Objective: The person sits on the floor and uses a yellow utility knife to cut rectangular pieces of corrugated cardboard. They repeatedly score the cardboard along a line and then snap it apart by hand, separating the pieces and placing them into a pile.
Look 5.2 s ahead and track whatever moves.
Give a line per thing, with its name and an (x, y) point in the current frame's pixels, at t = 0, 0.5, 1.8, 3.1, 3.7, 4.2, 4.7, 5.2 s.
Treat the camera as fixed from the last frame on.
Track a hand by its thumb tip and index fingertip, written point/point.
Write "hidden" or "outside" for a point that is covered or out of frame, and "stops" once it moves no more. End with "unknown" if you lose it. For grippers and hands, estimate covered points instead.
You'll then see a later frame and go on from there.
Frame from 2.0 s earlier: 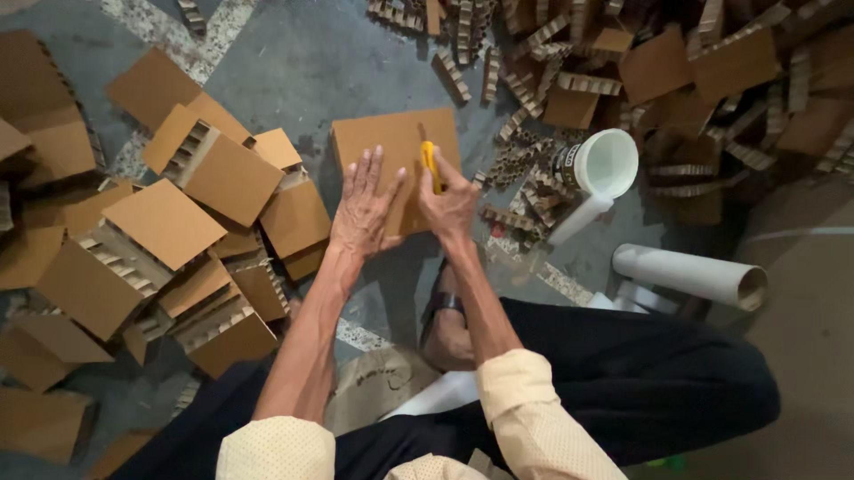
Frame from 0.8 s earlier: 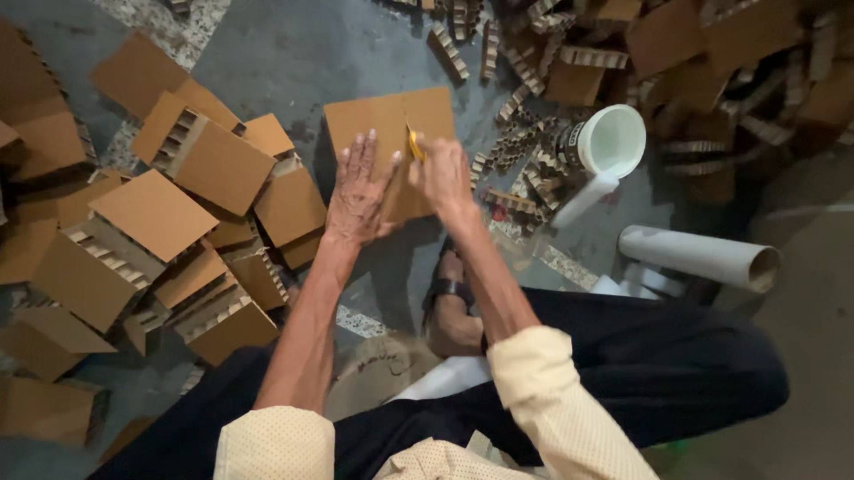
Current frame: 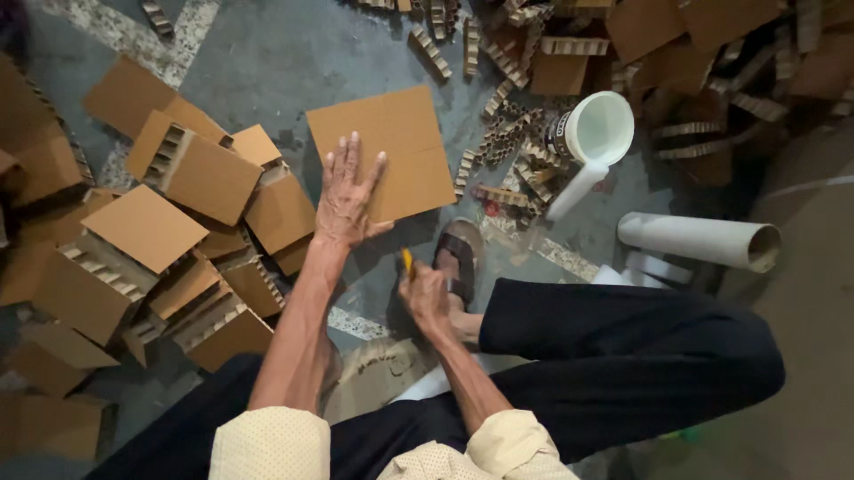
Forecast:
yellow utility knife: (407, 264) (395, 299) stops
brown honeycomb cardboard piece: (391, 187) (391, 190) (432, 271) (108, 266) (76, 277) stops
brown honeycomb cardboard piece: (374, 124) (374, 124) (374, 124) (371, 117) (371, 111) (408, 221) (402, 209) (160, 184)
left hand: (389, 226)/(383, 152) (385, 228)/(373, 150) (442, 280)/(449, 252) (148, 245)/(55, 266) (344, 149)/(296, 130) (399, 239)/(393, 217) (433, 275)/(429, 231) (164, 263)/(124, 226)
right hand: (405, 274)/(411, 265) (433, 201)/(454, 188) (449, 234)/(453, 226) (407, 131)/(434, 114) (423, 120)/(445, 117) (453, 182)/(427, 170) (437, 240)/(441, 214) (481, 187)/(486, 193)

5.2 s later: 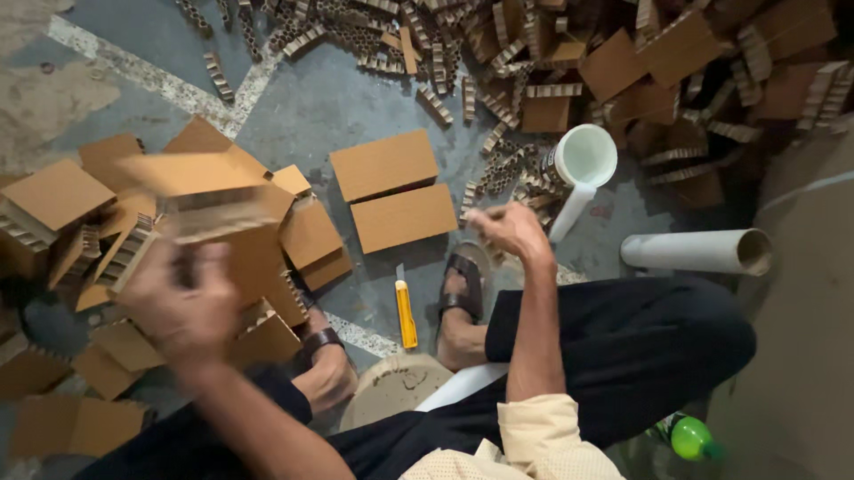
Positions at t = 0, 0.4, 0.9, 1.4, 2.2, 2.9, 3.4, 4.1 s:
yellow utility knife: (404, 312) (404, 312) (455, 251) (454, 219) (442, 179) (442, 181) (445, 180) (376, 151)
brown honeycomb cardboard piece: (213, 220) (55, 339) stops
brown honeycomb cardboard piece: (403, 217) (403, 217) (403, 217) (396, 211) (395, 207) (398, 208) (386, 210) (386, 210)
left hand: (214, 253)/(188, 224) (283, 224)/(237, 200) (362, 181)/(322, 172) (363, 186)/(343, 171) (363, 185)/(333, 178) (403, 237)/(365, 179) (388, 251)/(370, 179) (377, 219)/(371, 178)
right hand: (477, 210)/(483, 217) (414, 244)/(432, 250) (450, 255)/(451, 260) (428, 219)/(441, 222) (427, 205)/(435, 177) (429, 207)/(440, 183) (439, 200)/(458, 171) (394, 179)/(394, 153)

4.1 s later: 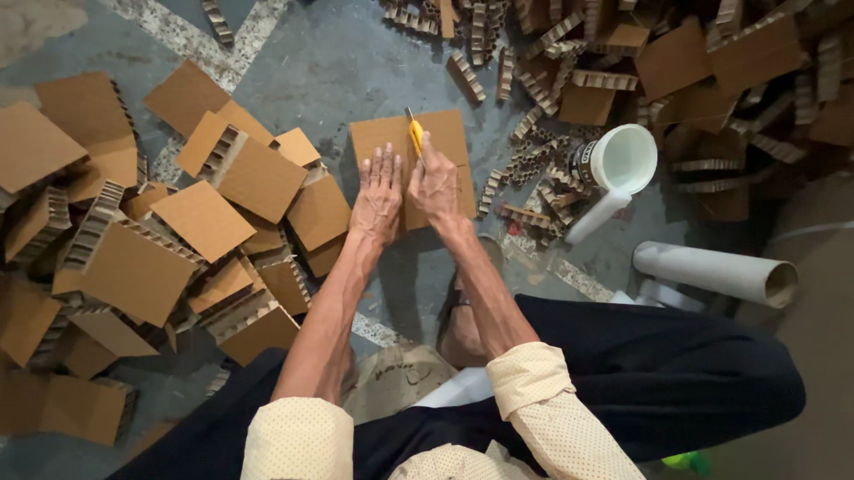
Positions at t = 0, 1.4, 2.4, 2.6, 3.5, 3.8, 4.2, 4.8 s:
yellow utility knife: (416, 137) (428, 241) (430, 145) stops
left hand: (395, 199)/(394, 154) (405, 237)/(415, 163) (399, 235)/(411, 167) (401, 235)/(412, 166) (400, 233)/(413, 168) stops
right hand: (422, 161)/(426, 131) (425, 269)/(440, 238) (431, 167)/(438, 141) stops

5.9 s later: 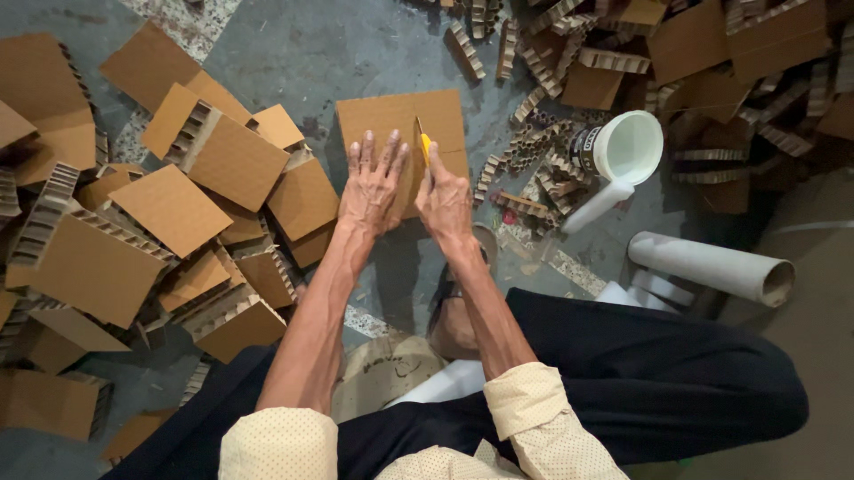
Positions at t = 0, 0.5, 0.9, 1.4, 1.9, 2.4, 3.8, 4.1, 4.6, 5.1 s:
yellow utility knife: (426, 147) (428, 180) (431, 206) (440, 229) (440, 242) (438, 163) (434, 191) (437, 224) (434, 253) (436, 270)
right hand: (430, 170)/(432, 141) (432, 200)/(434, 172) (435, 228)/(439, 199) (441, 256)/(446, 226) (440, 269)/(446, 237) (437, 181)/(447, 147) (434, 218)/(436, 190) (433, 252)/(439, 223) (422, 264)/(435, 246) (456, 191)/(476, 182)

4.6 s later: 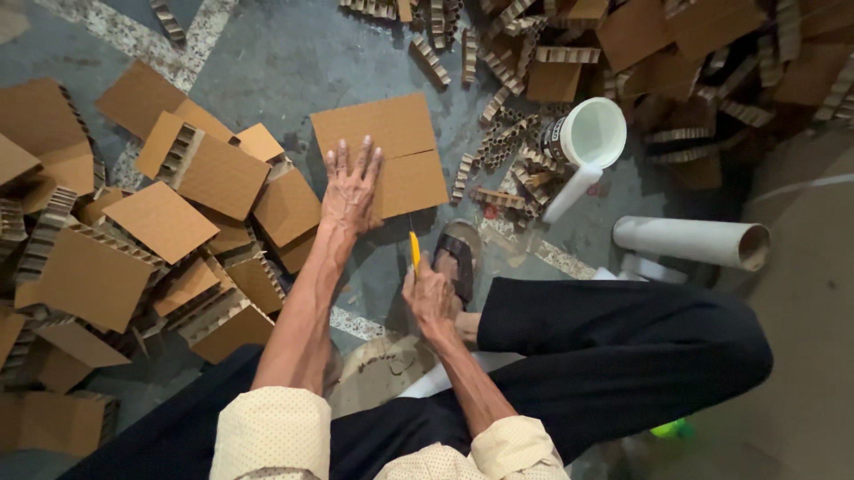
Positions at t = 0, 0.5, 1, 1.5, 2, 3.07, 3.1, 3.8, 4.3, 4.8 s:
brown honeycomb cardboard piece: (391, 185) (394, 186) (405, 193) (414, 175) (390, 172) outside stops
brown honeycomb cardboard piece: (374, 131) (374, 131) (374, 131) (374, 131) (374, 131) (367, 109) (364, 105) (406, 205) (393, 173) (382, 101)
left hand: (379, 226)/(376, 148) (381, 229)/(374, 154) (415, 189)/(401, 163) (444, 183)/(413, 178) (393, 229)/(381, 183) (339, 125)/(318, 113) (337, 123)/(315, 111) (408, 175)/(393, 167) (404, 204)/(394, 160) (397, 159)/(399, 118)
right hand: (410, 267)/(421, 249) (432, 192)/(451, 182) (482, 171)/(479, 164) (454, 202)/(461, 171) (561, 133)/(539, 135) (413, 114)/(429, 100) (412, 113)/(428, 100) (441, 142)/(426, 131) (410, 157)/(409, 128) (453, 45)/(438, 50)

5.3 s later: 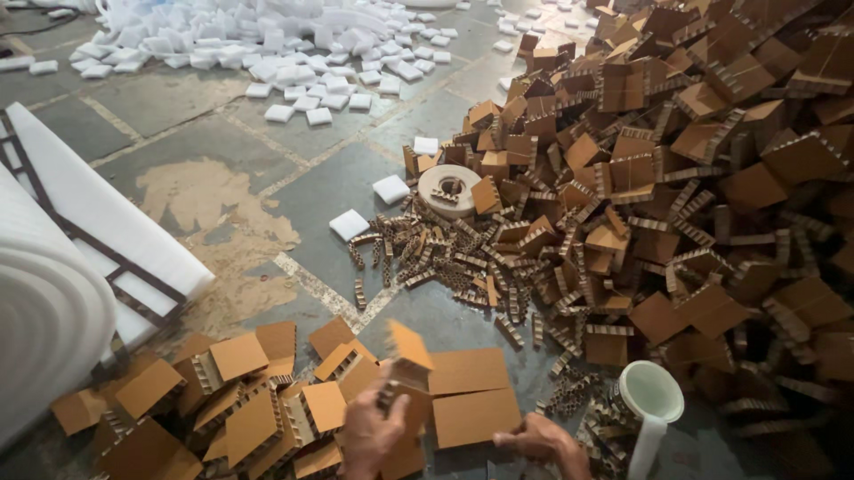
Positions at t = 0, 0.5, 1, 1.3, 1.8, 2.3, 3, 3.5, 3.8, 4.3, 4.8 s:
yellow utility knife: outside outside outside outside (546, 460) (526, 393) (533, 401) (526, 399) (523, 403) (537, 445) (544, 472)
brown honeycomb cardboard piece: (404, 377) (247, 365) (256, 447) stops
brown honeycomb cardboard piece: (476, 417) (476, 417) (476, 417) (476, 417) (476, 417) (476, 417) (476, 417) (476, 417) (476, 417) (482, 340) (502, 331)
brown honeycomb cardboard piece: (467, 371) (467, 371) (467, 371) (467, 371) (480, 367) (476, 344) (475, 364) (477, 378) (475, 386) (477, 399) (477, 399)
left hand: (401, 398)/(385, 359) (260, 378)/(221, 371) (405, 410)/(370, 379) (487, 457)/(458, 393) (455, 400)/(431, 389) (452, 387)/(436, 386) (450, 405)/(428, 376) (456, 413)/(436, 394) (455, 418)/(440, 402) (452, 439)/(442, 455) (455, 452)/(445, 434)
right hand: (498, 433)/(512, 440) (509, 377)/(510, 370) outside outside (562, 448)/(554, 457) (507, 387)/(521, 401) (514, 411)/(523, 395) (512, 410)/(524, 397) (511, 413)/(525, 402) (520, 446)/(539, 461) (538, 455)/(541, 453)

